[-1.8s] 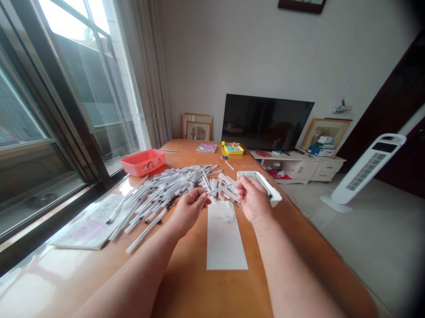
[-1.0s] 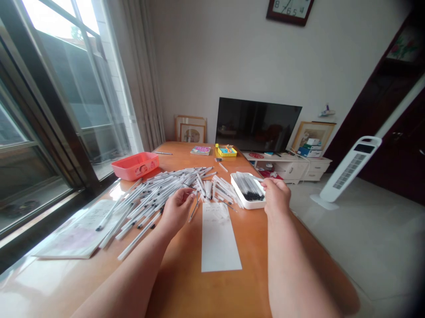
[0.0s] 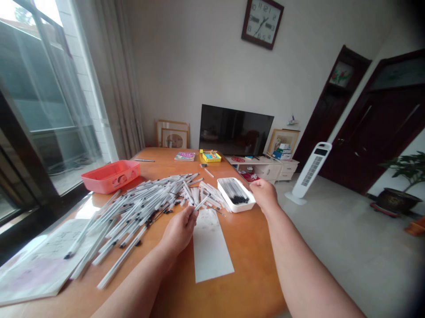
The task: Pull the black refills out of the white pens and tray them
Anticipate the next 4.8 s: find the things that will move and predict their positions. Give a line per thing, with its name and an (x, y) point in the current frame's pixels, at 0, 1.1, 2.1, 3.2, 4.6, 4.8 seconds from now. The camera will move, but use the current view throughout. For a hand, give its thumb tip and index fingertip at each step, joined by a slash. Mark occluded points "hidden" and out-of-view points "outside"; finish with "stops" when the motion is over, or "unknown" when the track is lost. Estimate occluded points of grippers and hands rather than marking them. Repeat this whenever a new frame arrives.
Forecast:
white pen: (200, 204) (197, 205) (197, 215) (237, 182) (214, 214) (215, 211)
left hand: (199, 213)/(196, 221) (198, 213)/(197, 209) (198, 205)/(202, 208) (196, 207)/(202, 206) (212, 226)/(213, 227) (207, 220)/(206, 205)

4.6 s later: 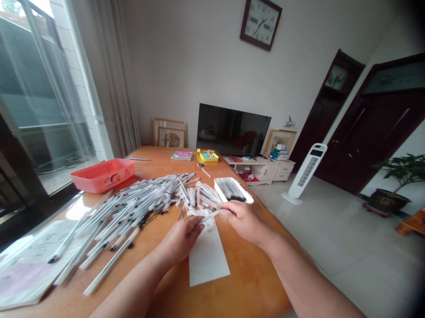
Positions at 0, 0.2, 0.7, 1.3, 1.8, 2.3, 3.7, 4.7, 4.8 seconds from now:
white pen: (210, 216) (211, 211) (237, 187) hidden hidden hidden hidden hidden hidden
left hand: (207, 228)/(208, 229) (202, 221)/(202, 206) (194, 216)/(193, 209) (195, 216)/(194, 213) (195, 217)/(194, 214) (195, 217)/(194, 213) (193, 216)/(193, 213) (182, 211)/(186, 210) (179, 210)/(183, 209)
right hand: (223, 211)/(216, 210) (230, 209)/(227, 213) (246, 189)/(245, 190) (245, 193)/(245, 195) (249, 193)/(245, 194) (245, 196)/(241, 200) (224, 191)/(222, 185) (227, 185)/(222, 186) (224, 189)/(219, 192)

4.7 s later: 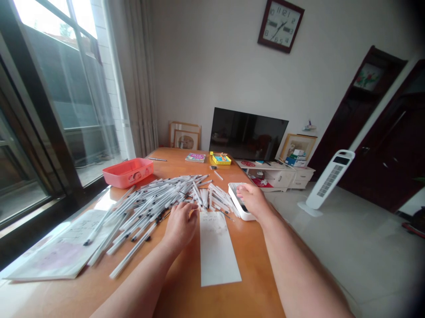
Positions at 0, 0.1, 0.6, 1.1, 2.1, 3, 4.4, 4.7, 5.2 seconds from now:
thin black refill: hidden hidden (192, 218) (192, 216) hidden hidden (229, 194) (231, 193) (229, 196)
left hand: (196, 211)/(199, 210) (193, 209)/(196, 208) (186, 210)/(189, 210) (187, 219)/(188, 222) (195, 214)/(196, 216) (208, 194)/(207, 191) (197, 198)/(199, 195) (205, 204)/(205, 204) (205, 206)/(206, 206)
right hand: (240, 189)/(235, 189) (237, 192)/(232, 195) (224, 210)/(223, 213) (218, 211)/(218, 215) (225, 197)/(220, 202) (238, 193)/(231, 193) (238, 191)/(232, 193) (250, 188)/(240, 192) (250, 187)/(241, 193)

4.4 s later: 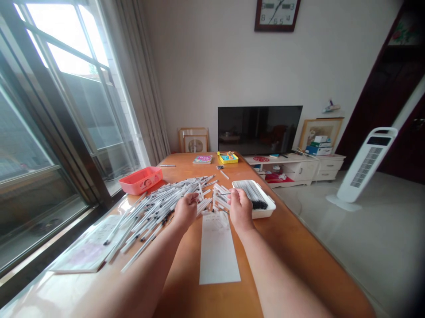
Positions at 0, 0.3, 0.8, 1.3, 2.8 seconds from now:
left hand: (197, 199)/(200, 196) (200, 205)/(202, 205) (200, 207)/(204, 207) (203, 212)/(207, 212) (193, 207)/(196, 207)
right hand: (234, 190)/(230, 192) (246, 185)/(237, 190) (245, 185)/(237, 191) (243, 185)/(238, 194) (220, 210)/(213, 206)

